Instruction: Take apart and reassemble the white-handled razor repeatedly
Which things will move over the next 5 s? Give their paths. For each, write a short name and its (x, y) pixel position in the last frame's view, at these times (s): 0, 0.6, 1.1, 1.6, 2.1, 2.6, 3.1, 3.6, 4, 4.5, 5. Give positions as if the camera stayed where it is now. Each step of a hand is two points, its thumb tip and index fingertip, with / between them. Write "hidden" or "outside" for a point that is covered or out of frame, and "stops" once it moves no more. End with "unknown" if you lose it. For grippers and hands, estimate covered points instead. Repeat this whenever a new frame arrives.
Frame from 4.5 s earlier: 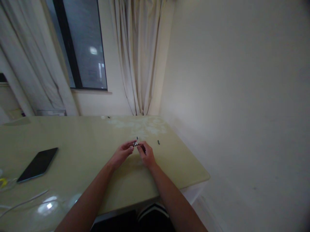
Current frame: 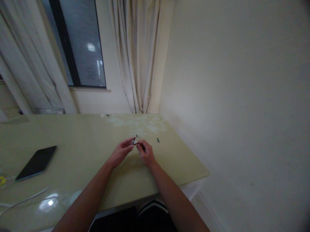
white-handled razor: (140, 145) (141, 145) (140, 145) (140, 144) (138, 143) (139, 149) (137, 147) (136, 149) (136, 149) (153, 136) (167, 141)
left hand: (134, 146)/(135, 138) (135, 146)/(135, 139) (134, 146)/(135, 138) (135, 146)/(134, 138) (132, 146)/(131, 140) (133, 151)/(132, 146) (132, 149)/(133, 144) (133, 153)/(135, 147) (133, 152)/(134, 146) (131, 147)/(130, 144) (141, 149)/(135, 156)
right hand: (137, 145)/(135, 145) (137, 144)/(134, 143) (137, 145)/(135, 144) (138, 143)/(133, 142) (133, 142)/(130, 144) (135, 147)/(131, 146) (136, 144)/(134, 152) (137, 147)/(136, 155) (136, 148)/(136, 154) (150, 133)/(151, 136) (165, 140)/(167, 142)

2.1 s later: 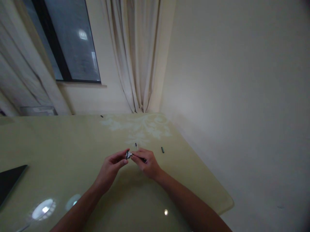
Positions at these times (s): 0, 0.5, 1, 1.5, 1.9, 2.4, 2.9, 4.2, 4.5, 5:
white-handled razor: (137, 157) (138, 164) (135, 161) (135, 165) (134, 165) (156, 146) (172, 147) (174, 150) stops
razor blade cartridge: (163, 150) (163, 150) (163, 150) (163, 150) (163, 150) (163, 150) (163, 150) hidden (132, 164) (137, 163)
white toothbrush: (137, 148) (137, 148) (137, 148) (137, 148) (137, 148) (137, 148) (138, 153) (157, 139) (144, 152) (146, 152)
left hand: (129, 160)/(128, 150) (131, 167)/(130, 157) (130, 164)/(131, 155) (131, 171)/(133, 160) (130, 169)/(132, 159) (128, 161)/(128, 155) (141, 160)/(134, 168) (140, 162)/(143, 160) (131, 159)/(127, 157) (137, 168)/(137, 161)
right hand: (131, 157)/(127, 158) (133, 163)/(128, 161) (135, 159)/(133, 168) (135, 163)/(134, 172) (135, 167)/(135, 172) (152, 142)/(154, 145) (169, 146)/(172, 148) (151, 142)/(150, 150) (135, 160)/(136, 164) (138, 158)/(139, 165)

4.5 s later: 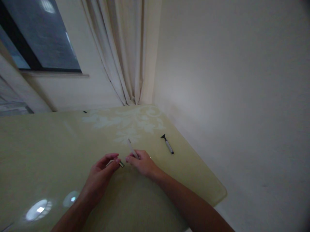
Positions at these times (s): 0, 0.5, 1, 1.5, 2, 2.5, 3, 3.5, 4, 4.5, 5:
razor blade cartridge: (122, 164) (127, 163) (123, 162) (117, 161) (116, 158) (117, 159) (119, 161) (120, 161) (119, 161) stops
white toothbrush: (134, 151) (135, 150) (132, 153) (126, 152) (130, 150) (126, 151) (127, 151) (127, 152) (127, 152) (126, 153) (125, 155)
left hand: (120, 159)/(118, 156) (128, 168)/(128, 159) (127, 167)/(124, 158) (123, 162)/(119, 156) (122, 162)/(118, 157) (123, 163)/(119, 158) (125, 164)/(121, 159) (125, 165)/(120, 160) (124, 164)/(120, 159) (123, 165)/(119, 158) (122, 164)/(116, 155)
right hand: (126, 158)/(128, 162) (129, 157)/(131, 163) (134, 150)/(130, 159) (137, 154)/(127, 149) (137, 153)/(129, 148) (137, 155)/(129, 150) stops

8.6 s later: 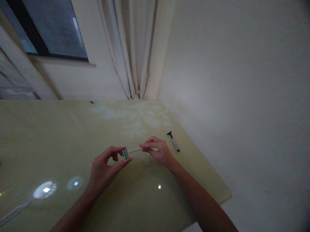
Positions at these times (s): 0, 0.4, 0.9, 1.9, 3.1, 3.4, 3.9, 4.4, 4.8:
razor blade cartridge: (126, 153) (128, 156) (129, 157) (129, 156) (129, 156) (130, 157) (150, 153) (163, 138) (163, 140)
white toothbrush: (141, 149) (141, 149) (142, 148) (141, 152) (145, 146) (148, 146) (179, 131) (184, 137) (185, 138)
left hand: (130, 157)/(124, 149) (131, 160)/(125, 151) (132, 161)/(126, 152) (132, 161)/(128, 151) (131, 161)/(127, 152) (132, 162)/(128, 153) (152, 157)/(147, 149) (164, 140)/(160, 135) (162, 140)/(160, 136)
right hand: (141, 151)/(137, 146) (142, 150)/(138, 146) (142, 150)/(138, 146) (142, 151)/(138, 147) (143, 149)/(139, 146) (143, 149)/(139, 145) (173, 128)/(172, 128) (178, 136)/(177, 135) (178, 136)/(177, 136)

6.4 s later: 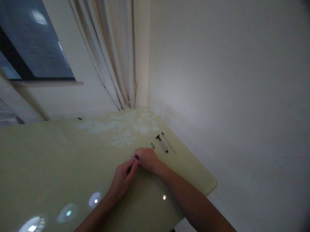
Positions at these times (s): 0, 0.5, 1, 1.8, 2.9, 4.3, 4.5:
white-handled razor: (162, 144) (162, 144) (160, 142) (140, 148) (106, 156) (104, 159) (104, 156)
razor blade cartridge: (153, 146) (153, 146) (153, 146) (99, 162) hidden (95, 160) (95, 160)
white toothbrush: (169, 142) (169, 142) (169, 142) (169, 142) (160, 139) (115, 157) (115, 157)
left hand: (138, 162)/(136, 172) (133, 158)/(136, 164) (150, 149)/(145, 140) (99, 163)/(99, 158) (109, 159)/(102, 165) (107, 164)/(103, 172) (107, 165)/(103, 175)
right hand: (133, 157)/(136, 158) (134, 160)/(134, 162) (161, 135)/(163, 138) (141, 146)/(143, 147) (164, 139)/(160, 139) (127, 156)/(138, 161) (124, 153)/(128, 162)

